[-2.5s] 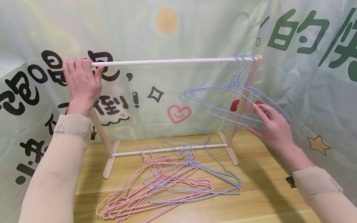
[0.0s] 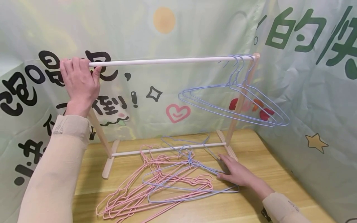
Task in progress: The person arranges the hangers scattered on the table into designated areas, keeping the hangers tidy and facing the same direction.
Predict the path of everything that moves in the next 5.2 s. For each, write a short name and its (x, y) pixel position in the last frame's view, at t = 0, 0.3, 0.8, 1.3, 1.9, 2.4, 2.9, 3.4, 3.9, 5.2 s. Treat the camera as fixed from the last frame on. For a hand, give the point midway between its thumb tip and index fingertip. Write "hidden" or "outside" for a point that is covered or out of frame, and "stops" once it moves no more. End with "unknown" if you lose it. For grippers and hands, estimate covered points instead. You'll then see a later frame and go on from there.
blue notched wire hanger: (200, 155) (200, 155) (200, 154) (199, 153) (196, 149) (193, 148) (193, 142) (204, 124) (220, 104) (222, 104)
right hand: (222, 166) (222, 167) (223, 164) (224, 163) (224, 162) (222, 161) (225, 156) (239, 142) (252, 123) (251, 118)

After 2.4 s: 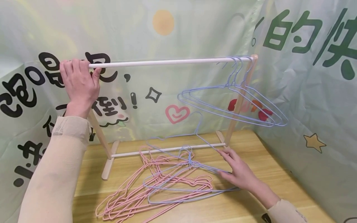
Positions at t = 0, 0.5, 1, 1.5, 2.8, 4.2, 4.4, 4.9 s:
blue notched wire hanger: (192, 148) (193, 143) (204, 125) (219, 104) (221, 104) stops
right hand: (222, 161) (224, 156) (237, 142) (250, 123) (249, 119) (250, 126) (246, 133) (230, 150)

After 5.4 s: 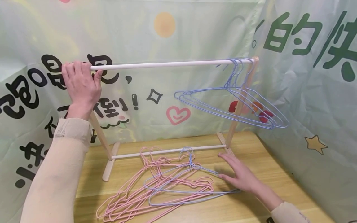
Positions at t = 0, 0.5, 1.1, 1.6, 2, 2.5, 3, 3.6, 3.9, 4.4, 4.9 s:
blue wire hanger: (192, 181) (192, 181) (192, 181) (192, 180) (192, 177) (192, 171) (196, 156) (202, 138) (209, 124) (218, 106) (221, 99)
right hand: (223, 166) (219, 179) (219, 182) (219, 183) (220, 180) (221, 175) (226, 163) (233, 146) (242, 135) (252, 119) (252, 113)

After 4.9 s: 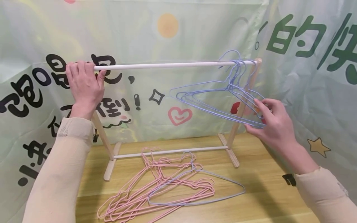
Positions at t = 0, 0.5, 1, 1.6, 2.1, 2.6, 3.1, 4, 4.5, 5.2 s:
right hand: (254, 114) (254, 115) (252, 119) (252, 118) (252, 120) (238, 138) (224, 161) (218, 186) stops

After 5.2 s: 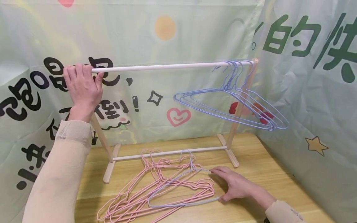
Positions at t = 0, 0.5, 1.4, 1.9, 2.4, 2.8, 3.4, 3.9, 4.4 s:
blue wire hanger: (194, 187) (192, 185) (194, 174) (199, 160) (210, 138) (218, 122) (221, 103) stops
right hand: (218, 186) (218, 185) (220, 177) (225, 165) (235, 147) (243, 131) (246, 113) (245, 110) (242, 112)

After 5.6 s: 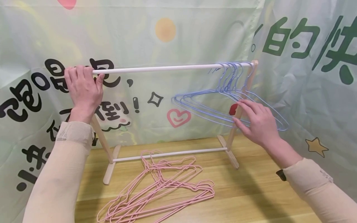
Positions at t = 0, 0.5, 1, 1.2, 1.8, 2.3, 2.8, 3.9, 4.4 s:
left hand: (98, 72) (98, 72) (97, 72) (97, 72) (99, 73) (102, 79) (126, 121) (146, 183) (146, 186)
right hand: (241, 110) (266, 77) (259, 70) (257, 73) (257, 76) stops

